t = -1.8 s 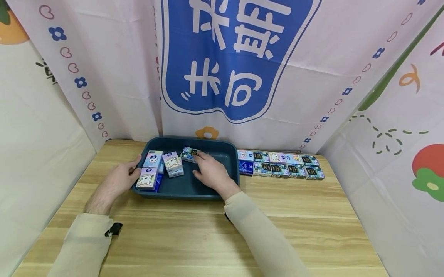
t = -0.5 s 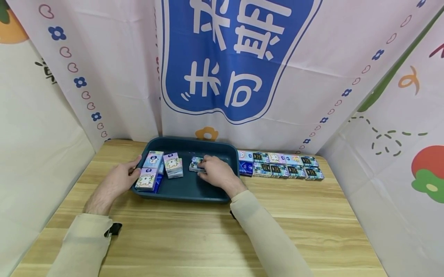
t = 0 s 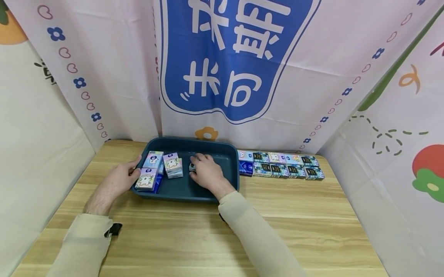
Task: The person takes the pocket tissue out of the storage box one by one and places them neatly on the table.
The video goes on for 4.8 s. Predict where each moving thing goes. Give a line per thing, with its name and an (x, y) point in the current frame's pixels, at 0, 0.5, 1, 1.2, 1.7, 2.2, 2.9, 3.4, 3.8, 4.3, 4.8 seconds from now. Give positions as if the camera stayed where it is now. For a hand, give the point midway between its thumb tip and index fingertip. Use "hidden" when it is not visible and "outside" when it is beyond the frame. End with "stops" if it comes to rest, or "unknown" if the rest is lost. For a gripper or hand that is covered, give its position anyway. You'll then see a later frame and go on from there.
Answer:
dark teal storage box: (187, 169) (187, 169) (187, 169) (187, 169) (187, 170) (185, 169) (176, 169) stops
black and teal tissue pack: (196, 164) (197, 165) (198, 167) (199, 167) (204, 164) (215, 160) (235, 163) (240, 172) (241, 177) stops
left hand: (133, 163) (133, 163) (133, 163) (133, 163) (133, 162) (130, 161) (121, 162) stops
right hand: (185, 166) (186, 171) (189, 172) (190, 171) (194, 165) (205, 160) (226, 162) (231, 171) (231, 177) stops

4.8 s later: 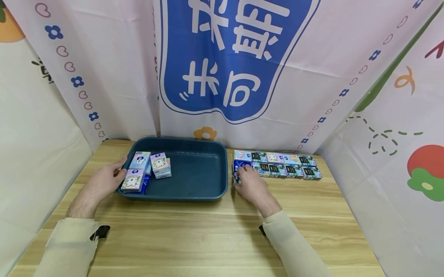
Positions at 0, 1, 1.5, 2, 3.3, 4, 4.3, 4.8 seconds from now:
lilac cartoon tissue pack: (160, 162) (160, 162) (160, 162) (161, 162) (168, 167) (182, 172) (189, 171) (207, 167)
right hand: (230, 179) (187, 165) (165, 168) (149, 172) (161, 175) (173, 170) (180, 169) (200, 166)

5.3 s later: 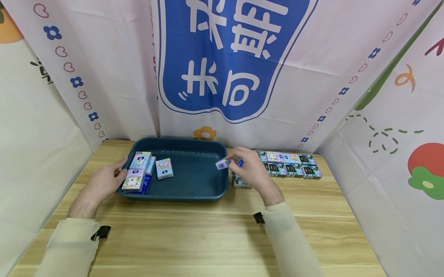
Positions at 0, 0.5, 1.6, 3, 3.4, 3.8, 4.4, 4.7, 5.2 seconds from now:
lilac cartoon tissue pack: (224, 163) (244, 165) (263, 182) (258, 181) (260, 181) stops
right hand: (222, 161) (243, 163) (260, 180) (248, 182) (231, 175) (212, 173) (189, 174) (176, 178) (162, 177)

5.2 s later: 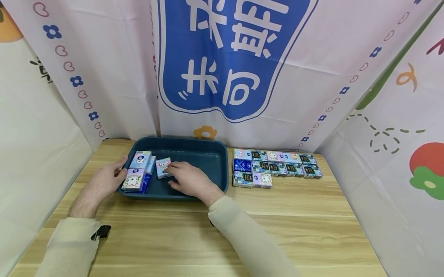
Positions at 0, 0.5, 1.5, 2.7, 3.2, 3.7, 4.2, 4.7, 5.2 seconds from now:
light blue cartoon tissue pack: (164, 168) (164, 168) (181, 177) (182, 176) (192, 173) (194, 175) (197, 173) (211, 163) (233, 159)
right hand: (162, 177) (157, 178) (173, 181) (175, 178) (183, 174) (186, 178) (189, 175) (202, 165) (224, 159)

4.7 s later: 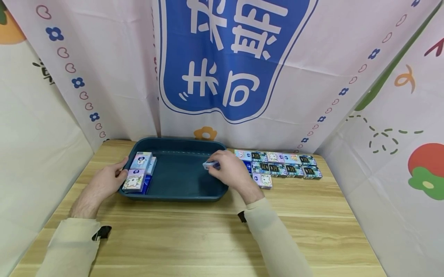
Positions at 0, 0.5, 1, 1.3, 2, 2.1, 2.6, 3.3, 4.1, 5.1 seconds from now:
light blue cartoon tissue pack: (211, 164) (233, 160) (252, 163) (263, 164) (278, 172) (279, 174) (279, 181) stops
right hand: (202, 166) (224, 160) (243, 163) (251, 164) (268, 172) (270, 174) (269, 181) (258, 172) (212, 165) (160, 178)

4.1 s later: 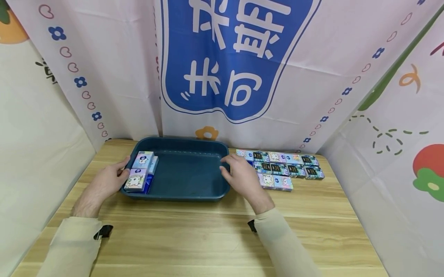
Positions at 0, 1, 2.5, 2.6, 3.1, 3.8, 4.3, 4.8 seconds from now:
lilac cartoon tissue pack: (136, 179) (136, 179) (136, 179) (136, 179) (142, 179) (150, 179) (172, 167) (196, 159)
right hand: (214, 165) (161, 177) (158, 182) (158, 181) (140, 183) (148, 179) (170, 170) (193, 163)

